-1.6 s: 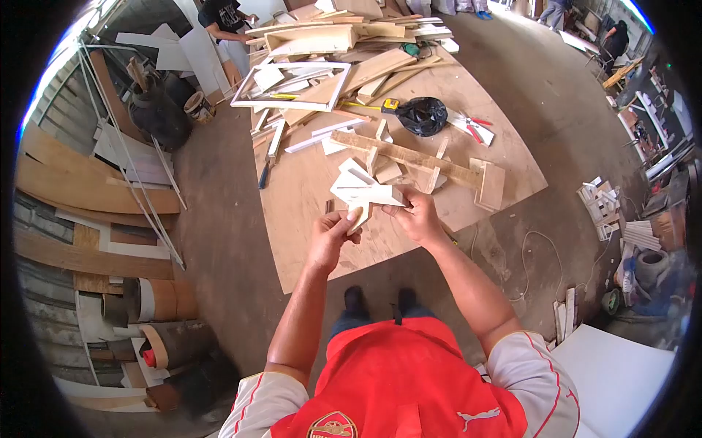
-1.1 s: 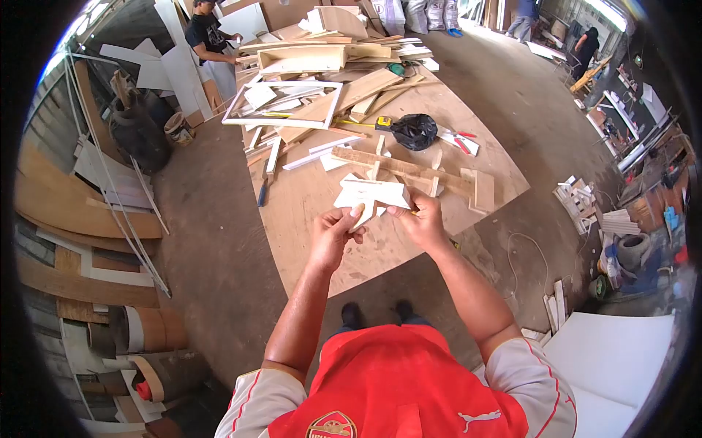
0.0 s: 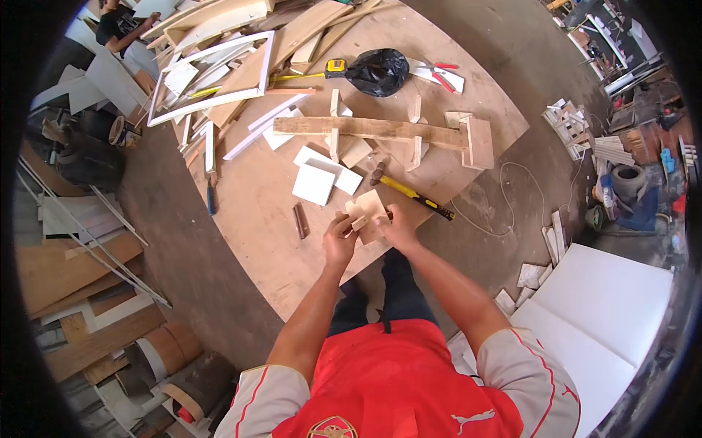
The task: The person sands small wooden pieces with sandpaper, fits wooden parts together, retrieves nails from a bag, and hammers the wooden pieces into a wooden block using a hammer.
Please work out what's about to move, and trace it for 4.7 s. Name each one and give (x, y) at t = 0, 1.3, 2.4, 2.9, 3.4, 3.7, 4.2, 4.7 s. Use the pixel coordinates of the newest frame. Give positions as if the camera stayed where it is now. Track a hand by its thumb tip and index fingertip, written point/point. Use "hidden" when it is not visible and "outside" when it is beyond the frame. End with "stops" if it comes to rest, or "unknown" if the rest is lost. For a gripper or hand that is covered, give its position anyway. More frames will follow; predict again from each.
black plastic bag of nails: (378, 72) (378, 63) (372, 76) (373, 78) (369, 82) (368, 87) (370, 92) (371, 93)
left hand: (358, 229)/(354, 215) (387, 83)/(382, 76) (374, 66)/(369, 65) (376, 71)/(369, 71) (358, 77)/(352, 70) (363, 83)/(353, 75) (372, 92)/(354, 79) (373, 94)/(354, 81)
right hand: (375, 221)/(385, 209) (393, 74)/(390, 72) (373, 63)/(371, 66) (382, 67)/(378, 67) (383, 60)/(371, 52) (388, 67)/(377, 69) (385, 71)/(379, 73) (377, 81)/(375, 79)

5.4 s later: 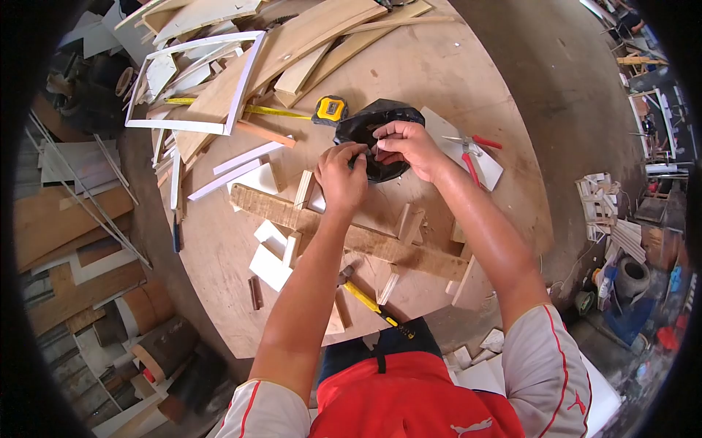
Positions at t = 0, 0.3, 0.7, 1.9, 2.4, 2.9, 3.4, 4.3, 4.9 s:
black plastic bag of nails: (380, 137) (394, 136) stops
small metal nail: (374, 147) (361, 181) (325, 317) (310, 328) stops
left hand: (361, 157)/(360, 146) (323, 204)/(321, 189) (280, 328)/(273, 313) (308, 324)/(305, 317) stops
right hand: (380, 141)/(375, 137) (364, 189)/(360, 177) (327, 322)/(327, 317) (313, 334)/(312, 333) (313, 333)/(313, 333) (315, 332)/(314, 330) (314, 330)/(317, 328) (313, 330)/(315, 327) (310, 333)/(311, 329)

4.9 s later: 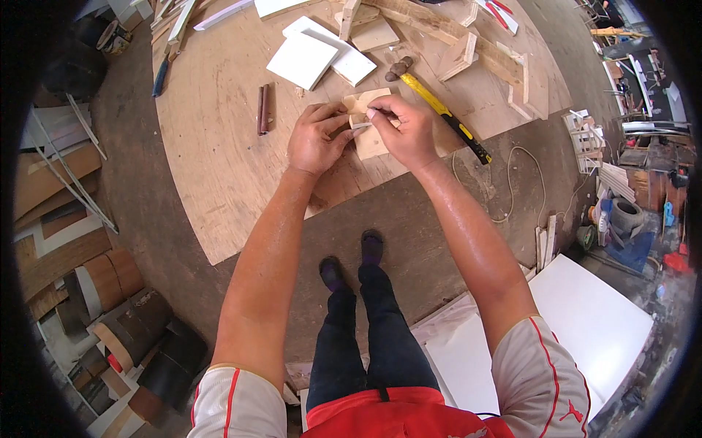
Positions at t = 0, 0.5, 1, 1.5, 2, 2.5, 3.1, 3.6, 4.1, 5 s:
yellow-handled hammer: (438, 106) (438, 106) (438, 106) (438, 106) (438, 106) (438, 106) (435, 110) (419, 156) (419, 152) (412, 160)
right hand: (372, 111)/(373, 106) (372, 110)/(373, 108) (372, 112)/(372, 110) (373, 113)/(371, 111) (372, 116)/(370, 111) (377, 122)/(393, 104) (445, 142)/(448, 133) (431, 194)/(436, 160) (427, 193)/(432, 159) (422, 201)/(430, 169)

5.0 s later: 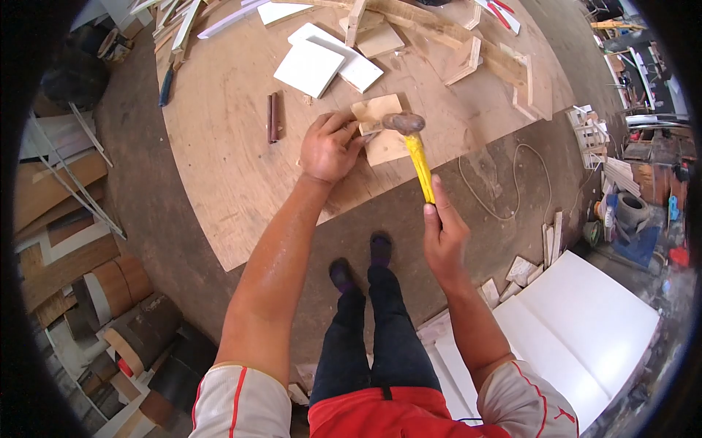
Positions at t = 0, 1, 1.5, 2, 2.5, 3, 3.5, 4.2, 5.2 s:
yellow-handled hammer: (421, 168) (417, 183) (411, 188) (426, 178) (438, 159) (427, 98) (432, 105) (432, 105) (422, 155)
right hand: (431, 206)/(439, 176) (422, 215)/(427, 190) (430, 213)/(428, 194) (428, 211)/(435, 184) (444, 193)/(454, 169) (431, 123)/(434, 103) (377, 128)/(370, 114) (368, 119)/(367, 114) (436, 192)/(439, 157)

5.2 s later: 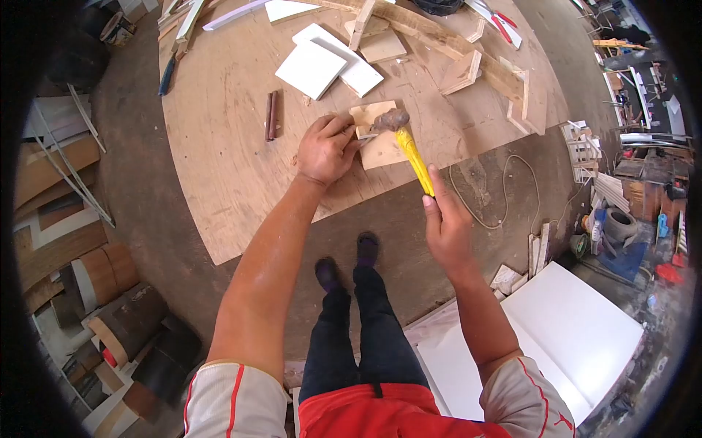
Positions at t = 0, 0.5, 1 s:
yellow-handled hammer: (417, 163) (424, 157) (399, 164)
right hand: (428, 199)/(433, 166) (431, 198)/(440, 161) (410, 201)/(413, 168)

